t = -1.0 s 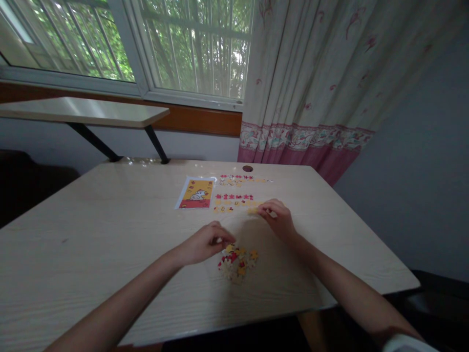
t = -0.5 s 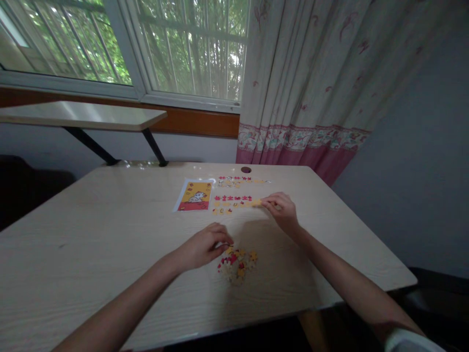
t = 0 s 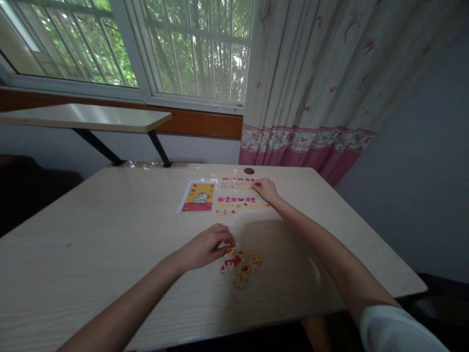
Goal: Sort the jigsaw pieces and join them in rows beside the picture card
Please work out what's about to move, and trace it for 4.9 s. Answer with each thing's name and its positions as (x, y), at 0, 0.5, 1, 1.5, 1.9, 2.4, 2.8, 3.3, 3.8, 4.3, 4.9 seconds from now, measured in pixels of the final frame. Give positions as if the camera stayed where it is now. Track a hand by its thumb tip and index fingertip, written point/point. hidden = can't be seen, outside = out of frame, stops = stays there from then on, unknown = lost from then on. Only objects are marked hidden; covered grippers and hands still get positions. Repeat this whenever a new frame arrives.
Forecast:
yellow jigsaw piece with a small dark mark: (233, 250) (232, 247) (236, 235) (239, 231) (264, 201) (242, 212) stops
white and yellow jigsaw piece: hidden hidden (230, 251) (230, 251) (230, 251) (230, 251) (230, 251) (230, 251) (230, 249) (231, 245) (235, 241)
left hand: (231, 249)/(234, 251) (230, 247)/(230, 248) (235, 235)/(231, 236) (235, 235)/(233, 232) (227, 240)/(230, 243) (226, 240)/(227, 244) (226, 239)/(228, 244) (226, 239)/(228, 244) (233, 249)/(234, 245) (227, 247)/(235, 248) (233, 243)/(231, 239)
right hand: (252, 186)/(252, 186) (254, 186)/(254, 186) (243, 237)/(243, 236) (247, 232)/(246, 231) (270, 200)/(268, 200) (245, 213)/(244, 213) (242, 214)/(242, 214) (242, 213)/(243, 213) (243, 228)/(242, 229) (243, 244)/(241, 243) (239, 244)/(238, 243)

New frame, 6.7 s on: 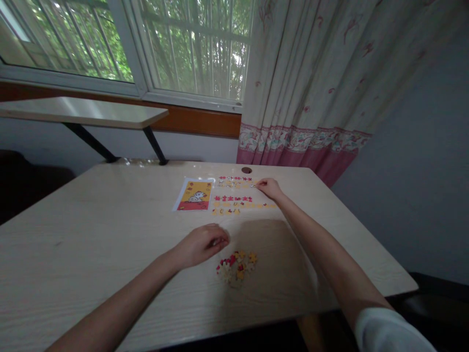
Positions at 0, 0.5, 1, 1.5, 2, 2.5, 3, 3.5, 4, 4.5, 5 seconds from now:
yellow jigsaw piece: (241, 254) (241, 254) (240, 254) (236, 232) (236, 234) (239, 225) (256, 205) (259, 192) (265, 186) (261, 185) (259, 186)
yellow jigsaw piece with a brown patch: hidden hidden hidden hidden hidden hidden hidden (228, 247) (227, 245) (226, 241) (232, 227)
left hand: (226, 242)/(228, 246) (229, 249)/(231, 250) (237, 256)/(239, 255) (232, 235)/(231, 235) (231, 236)/(230, 237) (232, 239)/(235, 228) (233, 248)/(234, 247) (231, 247)/(235, 247) (231, 244)/(231, 240) (228, 240)/(229, 243) (230, 225)/(228, 228)
right hand: (257, 187)/(257, 187) (259, 189)/(256, 187) (246, 235)/(242, 236) (242, 234)/(240, 232) (240, 236)/(240, 234) (248, 225)/(246, 225) (263, 205)/(261, 205) (264, 192)/(263, 192) (267, 187)/(266, 187) (264, 186)/(264, 186) (237, 235)/(236, 228)

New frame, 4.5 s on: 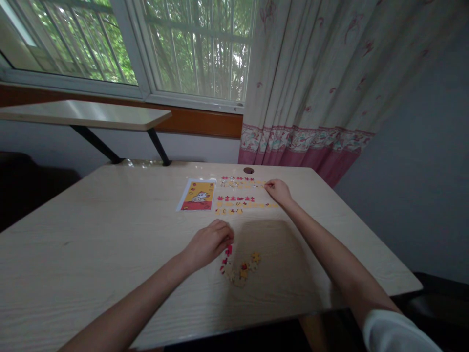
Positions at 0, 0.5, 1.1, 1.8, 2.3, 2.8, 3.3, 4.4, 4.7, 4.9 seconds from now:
yellow jigsaw piece with a brown patch: (229, 241) (235, 227) (238, 230) (238, 225) (238, 225) (261, 201) (249, 212) stops
red jigsaw piece: (229, 250) (229, 250) (229, 250) (229, 250) (229, 250) (229, 250) (229, 250) (232, 249) (234, 236) (233, 225)
left hand: (231, 239)/(232, 242) (233, 225)/(231, 227) (237, 228)/(234, 230) (234, 228)/(234, 232) (236, 228)/(234, 233) (230, 241)/(231, 246) (226, 241)/(231, 244) (228, 248)/(232, 249) (232, 237)/(229, 238) (232, 226)/(234, 221)
right hand: (266, 186)/(265, 186) (240, 235)/(239, 228) (241, 234)/(239, 232) (241, 230)/(240, 221) (240, 231)/(239, 222) (263, 205)/(262, 199) (253, 215)/(252, 211) (248, 213)/(247, 213) (247, 222)/(243, 220) (241, 230)/(238, 226)

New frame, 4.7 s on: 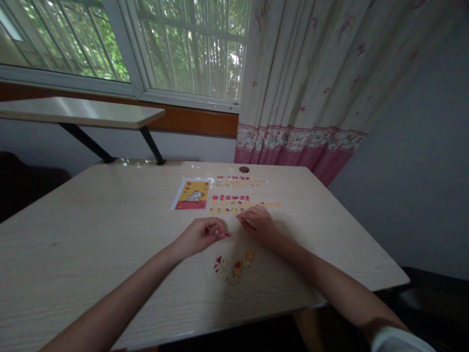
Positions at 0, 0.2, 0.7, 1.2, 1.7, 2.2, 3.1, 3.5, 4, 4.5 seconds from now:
red jigsaw piece: (226, 234) (226, 224) (229, 226) (232, 227) (253, 205) (256, 197) stops
left hand: (226, 235)/(224, 237) (226, 225)/(228, 220) (230, 226)/(227, 228) (230, 228)/(227, 230) (225, 227)/(225, 227) (224, 225)/(223, 226) (224, 225)/(223, 227) (224, 225)/(223, 227) (221, 278)/(224, 260) (225, 263)/(228, 256)
right hand: (242, 221)/(238, 219) (236, 229)/(233, 224) (231, 232)/(233, 225) (234, 230)/(234, 225) (256, 207)/(256, 201) (259, 199)/(258, 196) (252, 194)/(253, 194) (249, 197)/(249, 197) (245, 242)/(243, 235) (240, 267)/(236, 256)

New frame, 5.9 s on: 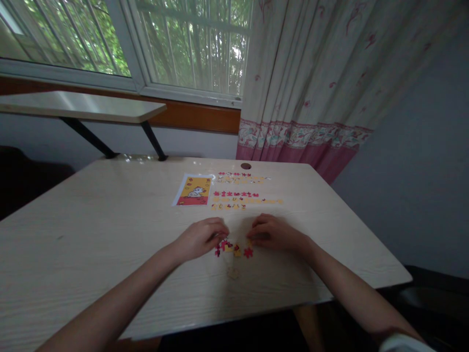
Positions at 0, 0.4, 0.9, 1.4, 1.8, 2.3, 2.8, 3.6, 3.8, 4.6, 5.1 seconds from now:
plain yellow jigsaw piece: (250, 242) (251, 238) (250, 222) (239, 233) (247, 222) (264, 197) (269, 182) (266, 182) stops
red jigsaw piece: hidden hidden (232, 261) (232, 260) (232, 260) (232, 260) (232, 259) (232, 258) (232, 259) (233, 254) (234, 223)
left hand: (224, 234)/(229, 238) (233, 280)/(238, 266) (235, 257)/(232, 259) (236, 237)/(233, 243) (238, 245)/(237, 246) (233, 270)/(237, 265) (233, 267)/(236, 263) (233, 265)/(233, 259) (233, 264)/(232, 260) (232, 258)/(239, 257) (233, 221)/(231, 221)
right hand: (254, 244)/(248, 240) (255, 241)/(253, 236) (252, 223)/(251, 220) (244, 236)/(244, 235) (252, 222)/(251, 223) (269, 197)/(268, 197) (272, 182)/(271, 183) (268, 183)/(267, 183) (256, 199)/(255, 200) (244, 236)/(242, 236) (239, 226)/(239, 224)

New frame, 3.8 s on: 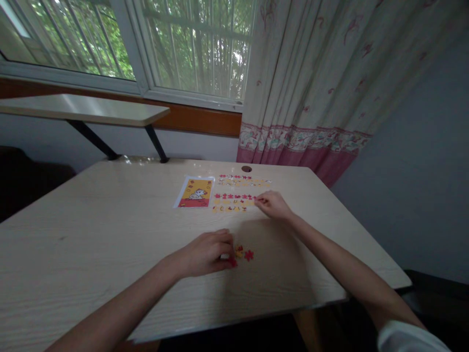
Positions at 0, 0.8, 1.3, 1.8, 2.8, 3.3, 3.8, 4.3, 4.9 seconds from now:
red jigsaw piece: (233, 262) (234, 257) (235, 225) (237, 225) (266, 196) stops
yellow jigsaw piece with a dark red patch: hidden hidden (229, 249) (229, 249) (229, 249) (231, 250) (232, 239) (234, 234) (260, 204)
left hand: (233, 266)/(232, 263) (233, 260)/(240, 259) (234, 223)/(232, 223) (235, 225)/(230, 225) (228, 255)/(228, 246) (227, 255)/(230, 249) (231, 242)/(233, 238) (230, 237)/(231, 232) (230, 239)/(231, 234)
right hand: (256, 202)/(255, 203) (244, 238)/(242, 239) (240, 229)/(240, 227) (242, 226)/(242, 227) (270, 195)/(270, 195) (269, 198)/(268, 198) (247, 226)/(246, 221) (236, 241)/(237, 234) (262, 205)/(262, 201)

